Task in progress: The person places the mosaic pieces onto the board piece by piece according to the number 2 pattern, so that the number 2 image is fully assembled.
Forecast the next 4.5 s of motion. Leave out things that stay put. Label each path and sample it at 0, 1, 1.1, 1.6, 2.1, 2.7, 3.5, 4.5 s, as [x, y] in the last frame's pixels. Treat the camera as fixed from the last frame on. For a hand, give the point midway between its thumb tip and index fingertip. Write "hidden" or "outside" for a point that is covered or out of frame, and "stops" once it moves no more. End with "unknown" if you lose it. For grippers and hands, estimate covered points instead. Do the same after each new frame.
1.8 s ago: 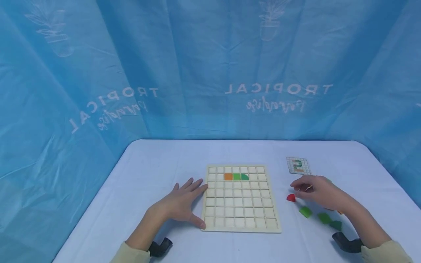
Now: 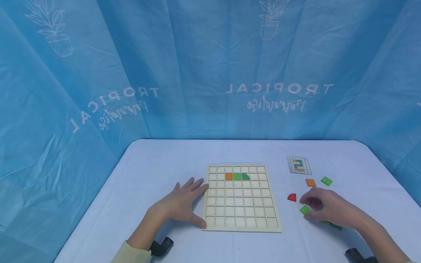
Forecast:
light green square tile: [305, 210] [304, 208] [304, 207] [298, 200] [280, 191] [261, 185] [246, 185] [246, 184]
right hand: [295, 210] [295, 209] [295, 208] [290, 200] [273, 191] [254, 184] [240, 184] [242, 181]

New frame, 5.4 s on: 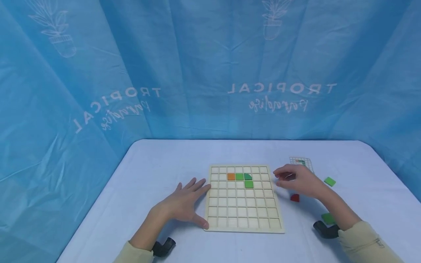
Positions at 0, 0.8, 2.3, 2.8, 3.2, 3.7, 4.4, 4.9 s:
right hand: [270, 178] [291, 188] [311, 194] [315, 199] [320, 206] [328, 217] [330, 225] [331, 226]

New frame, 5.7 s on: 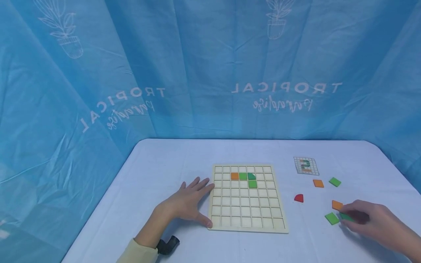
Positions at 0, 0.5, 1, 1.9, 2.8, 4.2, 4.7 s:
dark green quarter-circle tile: [346, 217] [340, 214] [330, 207] [295, 192] [267, 184] [255, 188] [255, 190]
right hand: [333, 217] [325, 213] [315, 207] [283, 192] [256, 185] [247, 191] [248, 191]

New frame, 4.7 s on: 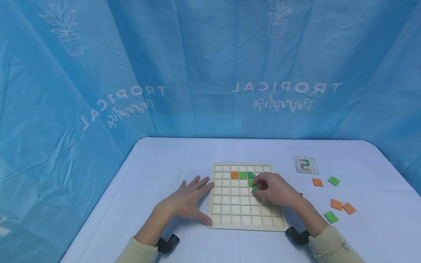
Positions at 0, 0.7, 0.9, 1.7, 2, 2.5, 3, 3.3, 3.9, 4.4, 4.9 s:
right hand: [248, 190] [249, 188] [250, 188] [250, 191] [250, 191] [250, 191] [258, 188] [268, 186] [294, 187] [310, 202] [320, 210]

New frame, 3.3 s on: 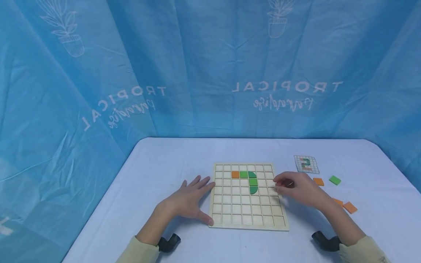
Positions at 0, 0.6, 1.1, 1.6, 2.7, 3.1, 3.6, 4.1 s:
light green square tile: [332, 216] [332, 216] [332, 216] [332, 216] [332, 214] [332, 215] [329, 212] [323, 206]
right hand: [269, 185] [295, 187] [311, 201] [321, 209] [321, 214] [321, 216] [317, 212] [310, 206]

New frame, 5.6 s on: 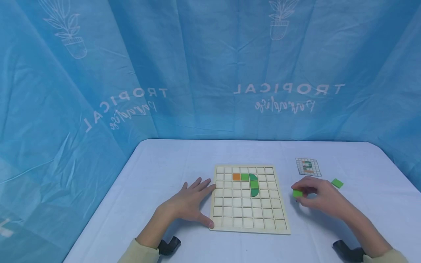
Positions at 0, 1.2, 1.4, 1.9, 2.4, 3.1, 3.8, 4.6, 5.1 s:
light green square tile: [297, 194] [262, 189] [257, 191] [253, 189] [248, 188] [246, 192] stops
right hand: [288, 194] [253, 190] [249, 190] [245, 189] [240, 188] [238, 193] [240, 190] [265, 184] [277, 188]

